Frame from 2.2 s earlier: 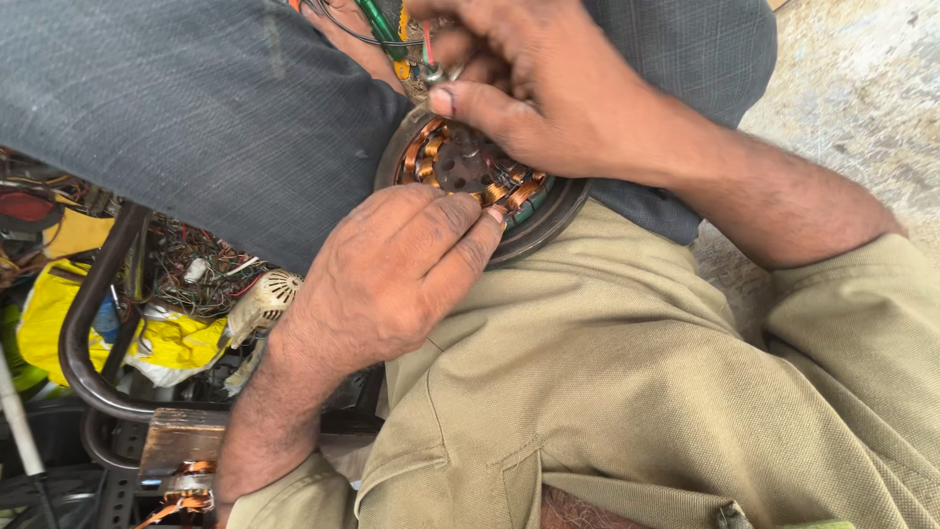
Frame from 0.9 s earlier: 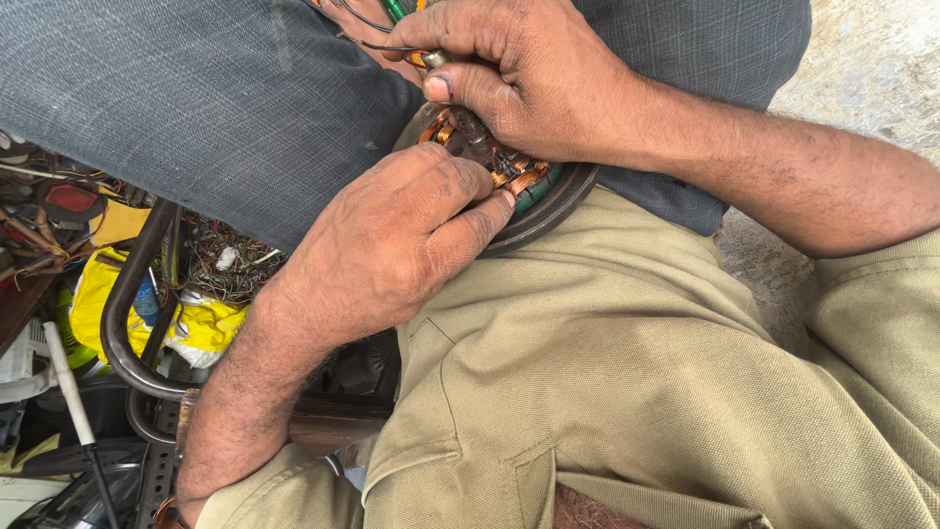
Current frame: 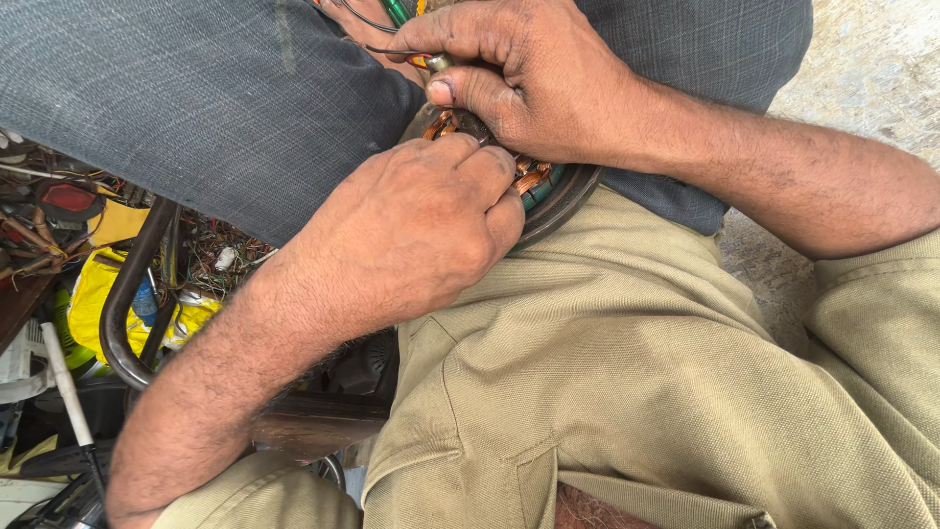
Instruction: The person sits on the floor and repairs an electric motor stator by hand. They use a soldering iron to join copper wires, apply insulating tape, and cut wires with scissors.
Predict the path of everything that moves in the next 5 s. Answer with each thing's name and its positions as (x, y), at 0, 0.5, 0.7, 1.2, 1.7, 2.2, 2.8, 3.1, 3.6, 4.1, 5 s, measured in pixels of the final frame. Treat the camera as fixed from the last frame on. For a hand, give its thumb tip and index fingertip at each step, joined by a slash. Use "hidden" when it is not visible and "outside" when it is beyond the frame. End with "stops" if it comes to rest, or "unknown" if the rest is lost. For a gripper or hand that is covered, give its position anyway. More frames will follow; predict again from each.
motor stator with copper coils: (499, 159) (509, 159) (499, 156) (507, 168) (507, 164) (506, 168) (517, 167) (508, 161) stops
left hand: (489, 231)/(474, 214) (509, 213)/(498, 208) (515, 222)/(506, 208) (502, 204)/(527, 175) (501, 222)/(510, 203) (485, 218)/(496, 213) (497, 208)/(511, 205) (502, 221)/(496, 211) (504, 206)/(518, 189) (496, 219)/(524, 194) (501, 211)/(538, 175)
right hand: (430, 84)/(392, 47) (431, 86)/(384, 42) (421, 90)/(380, 45) (431, 88)/(390, 52) (438, 83)/(395, 39) (432, 95)/(397, 59) (441, 78)/(399, 41) (430, 87)/(403, 51) (445, 79)/(406, 45) (437, 79)/(398, 36) (446, 76)/(410, 42)

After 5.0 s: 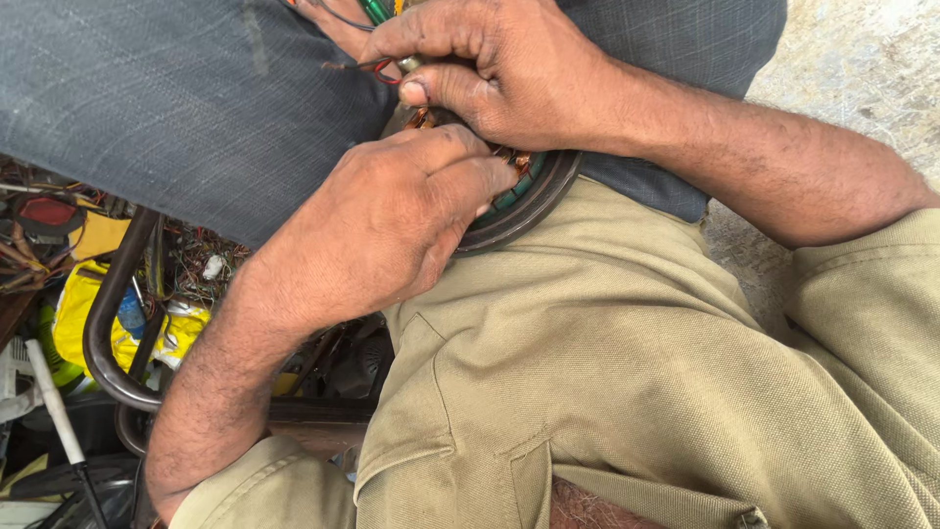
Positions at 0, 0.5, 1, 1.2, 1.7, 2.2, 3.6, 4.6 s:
motor stator with copper coils: (485, 160) (476, 161) (457, 156) (454, 157) (418, 176) (418, 176) (485, 169) (487, 174)
small yellow insulating piece: hidden hidden (416, 183) (411, 183) (364, 159) (375, 134) (506, 195) hidden
left hand: (476, 211)/(509, 173) (467, 216)/(481, 198) (401, 195)/(398, 187) (394, 190)/(388, 184) (358, 166)/(324, 150) (370, 149)/(338, 98) (468, 230)/(506, 201) (483, 228)/(517, 198)
right hand: (412, 79)/(373, 48) (405, 84)/(370, 57) (402, 78)/(364, 47) (384, 87)/(355, 48) (406, 155)/(389, 128) (408, 118)/(406, 117) (419, 98)/(402, 51) (414, 105)/(403, 60)

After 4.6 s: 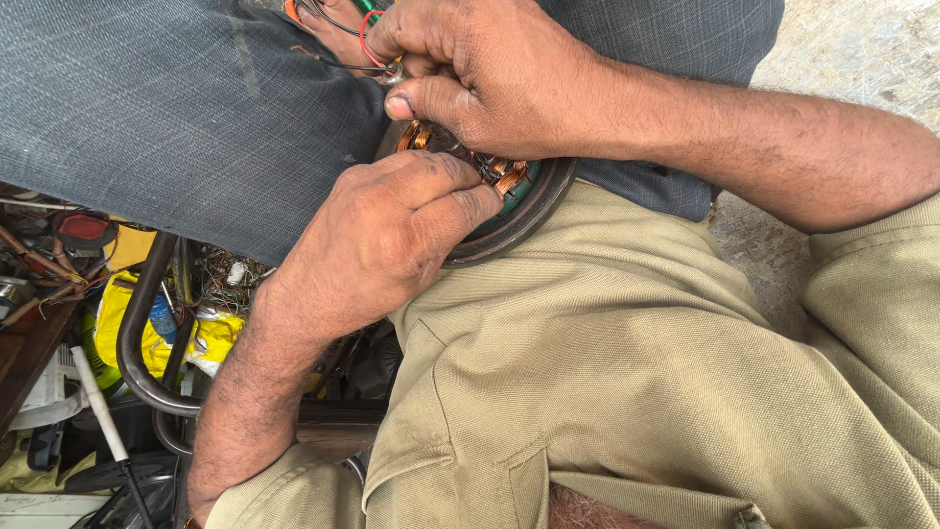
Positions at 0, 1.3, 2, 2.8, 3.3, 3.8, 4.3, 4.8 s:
motor stator with copper coils: (473, 170) (483, 170) (481, 168) (451, 198) stops
left hand: (464, 227)/(496, 195) (480, 212)/(478, 183) (479, 216)/(493, 188) (103, 265)/(46, 263) (204, 265)/(164, 265) (204, 260)/(169, 250) (245, 255)/(209, 240) (247, 247)/(219, 235)
right hand: (392, 104)/(377, 59) (392, 96)/(376, 52) (392, 99)/(374, 55) (397, 76)/(363, 18) (476, 86)/(465, 59) (483, 94)/(454, 78) (490, 80)/(481, 71) (474, 91)/(448, 85)

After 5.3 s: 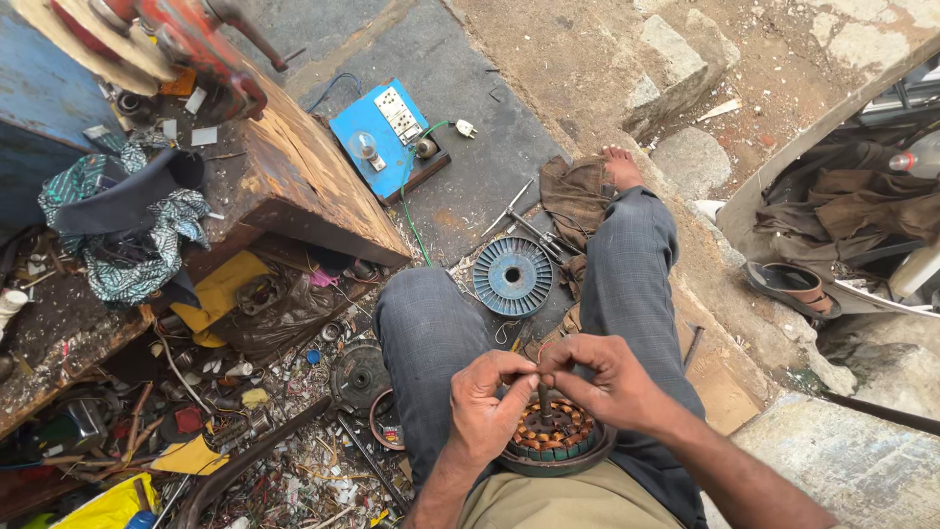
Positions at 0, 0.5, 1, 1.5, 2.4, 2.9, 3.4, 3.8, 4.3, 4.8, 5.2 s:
motor stator with copper coils: (552, 431) (552, 431) (552, 431) (552, 431) (552, 431) (552, 431) (552, 431) (566, 417) (570, 414) stops
small yellow insulating piece: hidden hidden hidden hidden hidden (547, 370) (573, 401) hidden hidden hidden hidden
left hand: (533, 377)/(528, 369) (538, 391)/(545, 366) (534, 373)/(529, 354) (529, 368)/(528, 352) (520, 349)/(515, 341) (540, 375)/(537, 367) (556, 410)/(566, 396) (563, 414)/(574, 404) (564, 412)/(576, 405) (568, 414)/(579, 409) (572, 416)/(578, 408)
right hand: (553, 379)/(551, 374) (547, 365)/(537, 354) (546, 370)/(538, 355) (550, 365)/(547, 351) (618, 328)/(605, 323) (697, 264)/(699, 265) (593, 329)/(596, 309) (547, 348)/(538, 344) (539, 346)/(532, 350) stops

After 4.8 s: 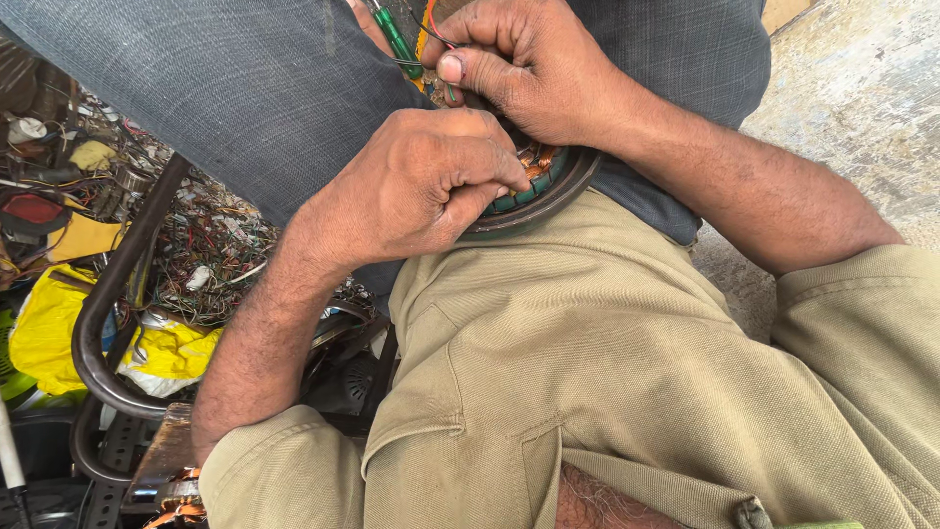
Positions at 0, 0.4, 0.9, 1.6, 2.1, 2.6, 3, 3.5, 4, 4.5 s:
motor stator with copper coils: (517, 159) (522, 155) (527, 150) (528, 144) (481, 142) outside outside outside outside outside
left hand: (501, 188)/(518, 180) (507, 192)/(516, 180) (505, 189)/(523, 174) (511, 205)/(505, 194) (482, 187)/(478, 188) outside outside outside outside outside
right hand: (437, 67)/(431, 70) (441, 66)/(432, 62) (446, 56)/(432, 57) (451, 54)/(438, 61) (418, 45)/(407, 36) outside outside outside outside outside

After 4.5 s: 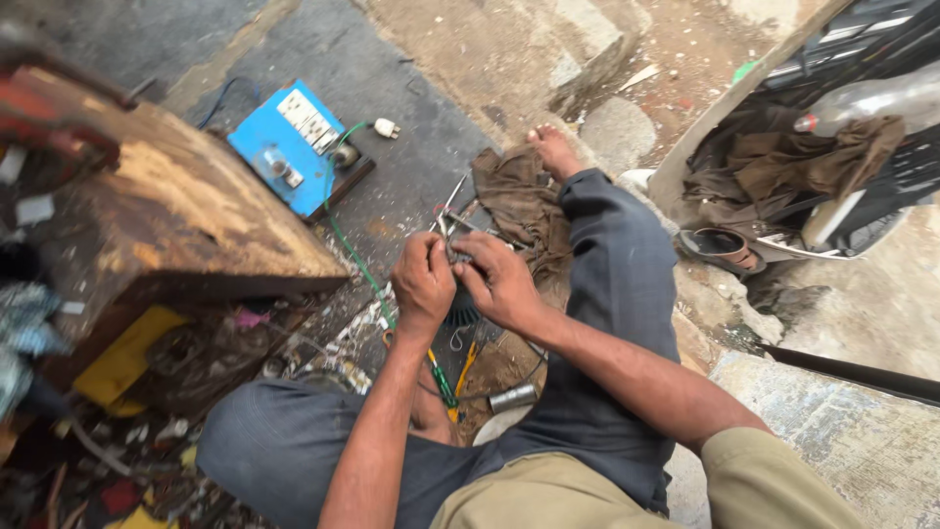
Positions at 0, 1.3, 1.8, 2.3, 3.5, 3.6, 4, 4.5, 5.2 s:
motor stator with copper coils: (461, 264) (454, 286) (453, 272) stops
small yellow insulating piece: hidden hidden hidden hidden hidden (421, 278) (428, 281) (402, 277) (400, 278)
orange-handled scissors: (387, 309) (387, 309) (387, 309) (369, 307) (424, 344) (426, 345) (422, 353) (383, 352) (386, 347)
right hand: (460, 269)/(456, 245) (460, 267)/(462, 267) (461, 400)/(448, 384) (443, 362)/(441, 343) (453, 315)/(446, 290) (463, 311)/(449, 280) (481, 353)/(448, 303) (452, 338)/(421, 294) (450, 338)/(423, 294)

